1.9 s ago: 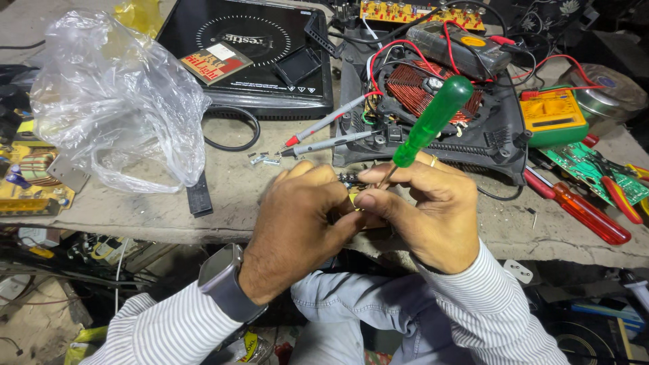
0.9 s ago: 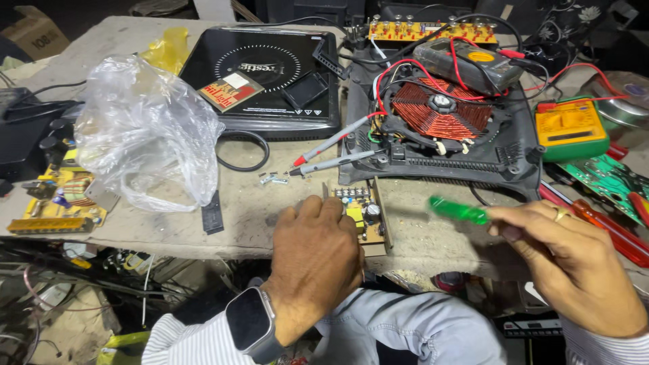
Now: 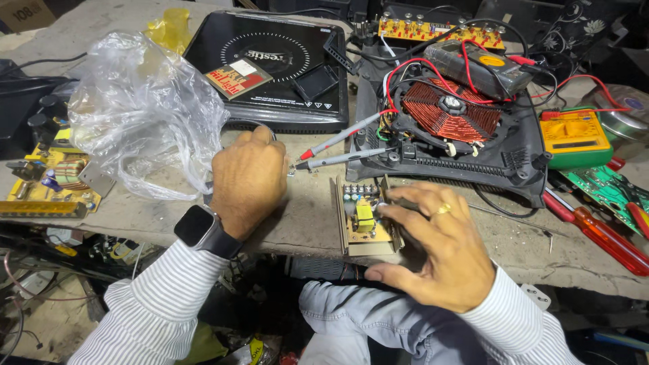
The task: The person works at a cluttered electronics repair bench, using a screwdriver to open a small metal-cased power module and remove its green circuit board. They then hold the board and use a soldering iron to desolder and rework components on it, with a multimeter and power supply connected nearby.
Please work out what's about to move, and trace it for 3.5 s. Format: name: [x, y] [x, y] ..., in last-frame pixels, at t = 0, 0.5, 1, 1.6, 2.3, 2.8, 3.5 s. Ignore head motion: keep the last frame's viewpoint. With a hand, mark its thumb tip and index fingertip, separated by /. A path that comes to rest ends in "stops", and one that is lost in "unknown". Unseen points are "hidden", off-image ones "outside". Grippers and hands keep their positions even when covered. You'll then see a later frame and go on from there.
metal power module case: [366, 223] [361, 230] [360, 234] [364, 245] [351, 232] [279, 172] [270, 165]
small green circuit board with yellow transformer: [364, 212] [364, 217] [367, 225] [368, 207] [379, 180] [500, 157] [451, 193]
left hand: [282, 163]/[277, 162] [348, 272]/[356, 155] [351, 275]/[345, 165] [336, 275]/[340, 164] [326, 241]/[325, 145] [255, 185]/[261, 126] [237, 174]/[238, 127]
right hand: [376, 273]/[388, 210] [352, 274]/[364, 208] [373, 255]/[367, 217] [368, 227]/[374, 200] [373, 196]/[391, 172] [546, 145]/[495, 131] [496, 174]/[451, 162]

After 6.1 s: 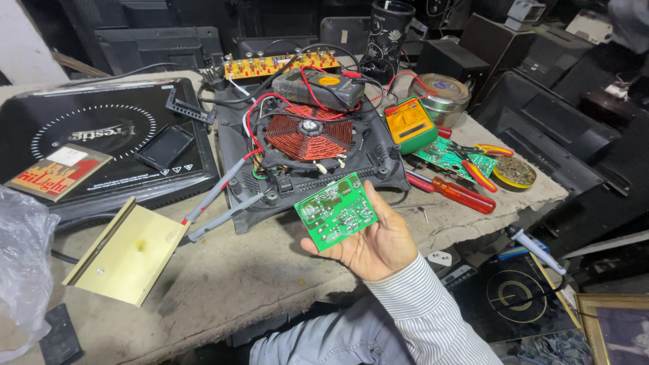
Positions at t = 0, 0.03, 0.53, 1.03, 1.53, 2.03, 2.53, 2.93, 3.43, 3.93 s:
small green circuit board with yellow transformer: [336, 212] [334, 212] [322, 222] [311, 224] [310, 229] [311, 229] [312, 229] [319, 223] [308, 232] [318, 226]
right hand: [371, 181]/[325, 184] [369, 181]/[323, 184] [356, 185]/[309, 196] [346, 190]/[309, 201] [343, 196]/[311, 201] [344, 196]/[314, 203] [348, 195]/[317, 204] [351, 193]/[318, 201] [345, 203]/[315, 209] [355, 196]/[317, 200]

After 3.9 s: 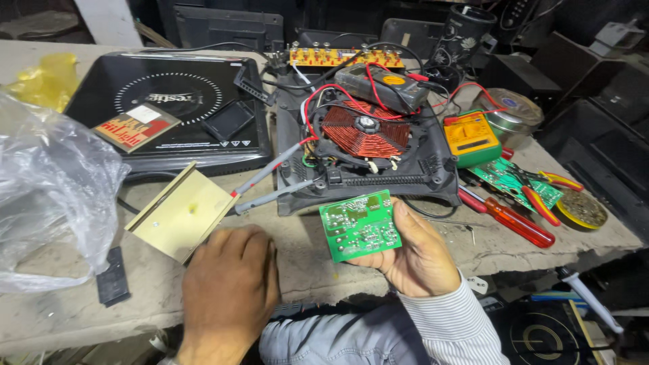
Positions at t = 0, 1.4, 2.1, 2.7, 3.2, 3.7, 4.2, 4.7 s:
small green circuit board with yellow transformer: [360, 226] [359, 223] [361, 224] [347, 235] [336, 243] [330, 243] [390, 137] [373, 151]
left hand: [275, 250]/[270, 235] [359, 272]/[357, 257] [316, 244]/[300, 242] [339, 276]/[316, 203] [332, 283]/[309, 216] [329, 281]/[303, 216] [377, 173]/[382, 95] [361, 177]/[356, 114]
right hand: [404, 203]/[363, 200] [402, 204]/[367, 199] [408, 205]/[366, 198] [387, 209]/[357, 210] [371, 219]/[349, 218] [367, 229]/[346, 211] [393, 177]/[413, 91] [382, 184]/[393, 119]

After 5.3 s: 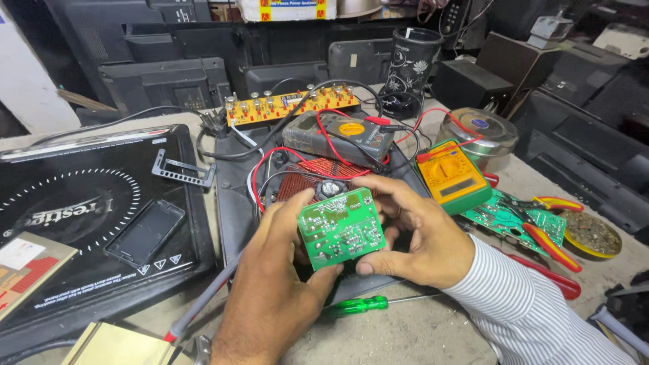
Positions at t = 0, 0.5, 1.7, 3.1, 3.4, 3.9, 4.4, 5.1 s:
small green circuit board with yellow transformer: [342, 229] [342, 225] [340, 228] [294, 245] [340, 237] [342, 235] [335, 234] [338, 238]
slim red-handled pointed tool: [548, 278] [548, 278] [548, 278] [548, 278] [448, 248] [481, 204] [556, 311] [443, 285]
yellow and green multimeter: [452, 176] [452, 176] [445, 165] [474, 177] [467, 174] stops
left hand: [336, 268]/[312, 191] [336, 263]/[312, 191] [337, 271]/[314, 209] [311, 277]/[266, 221] [343, 274]/[317, 206] [346, 275]/[316, 206] [344, 272]/[310, 208] [356, 273]/[310, 208]
right hand: [364, 269]/[358, 180] [366, 257]/[359, 175] [482, 181]/[461, 166] [527, 203]/[508, 178] [461, 261]/[471, 247] [518, 226]/[524, 211] [527, 326]/[536, 311] [388, 269]/[398, 260]

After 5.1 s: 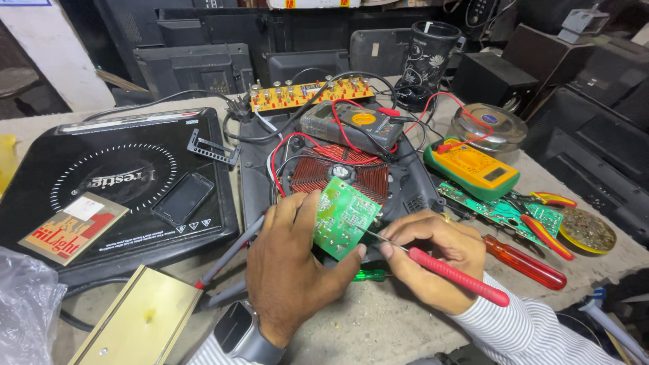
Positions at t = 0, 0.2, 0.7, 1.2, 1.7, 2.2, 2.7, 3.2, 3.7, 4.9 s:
slim red-handled pointed tool: [436, 266] [442, 279] [437, 284] [433, 290] [436, 290] [431, 295] [431, 294] [432, 289] [421, 293] [419, 299]
right hand: [387, 248]/[397, 241] [390, 256]/[390, 247] [383, 256]/[387, 246] [384, 262]/[386, 251] [385, 262]/[387, 251] [384, 265]/[387, 255] [385, 263]/[387, 254] [383, 258]/[383, 246] [378, 257]/[379, 247] [376, 262]/[378, 251]

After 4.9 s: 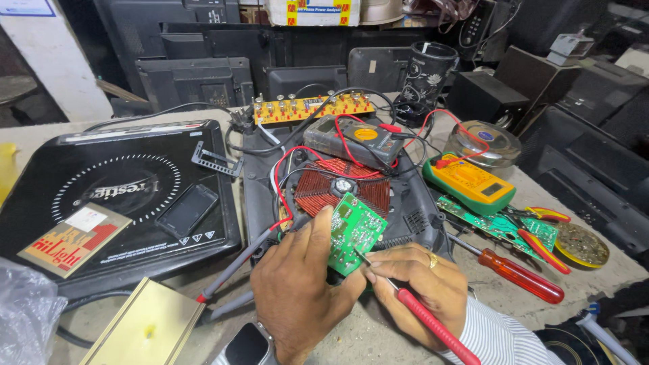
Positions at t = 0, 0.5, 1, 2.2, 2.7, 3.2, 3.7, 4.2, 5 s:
small green circuit board with yellow transformer: [354, 233] [352, 236] [352, 235] [356, 236] [352, 241] [349, 238] [362, 247] stops
slim red-handled pointed tool: [421, 312] [461, 285] [456, 275] [450, 281] [471, 247] [453, 282] [462, 278] [451, 299] [447, 286]
left hand: [360, 269]/[327, 205] [354, 271]/[332, 200] [350, 274]/[336, 199] [351, 275]/[342, 206] [328, 276]/[346, 203] [365, 281]/[320, 192] [349, 286]/[349, 195] [333, 279]/[362, 201] [326, 280]/[362, 203]
right hand: [377, 275]/[380, 264] [403, 262]/[408, 249] [400, 267]/[399, 252] [396, 260]/[399, 249] [406, 243]/[411, 232] [391, 276]/[394, 265] [401, 281]/[403, 264] [390, 282]/[391, 273] [387, 270]/[388, 261]

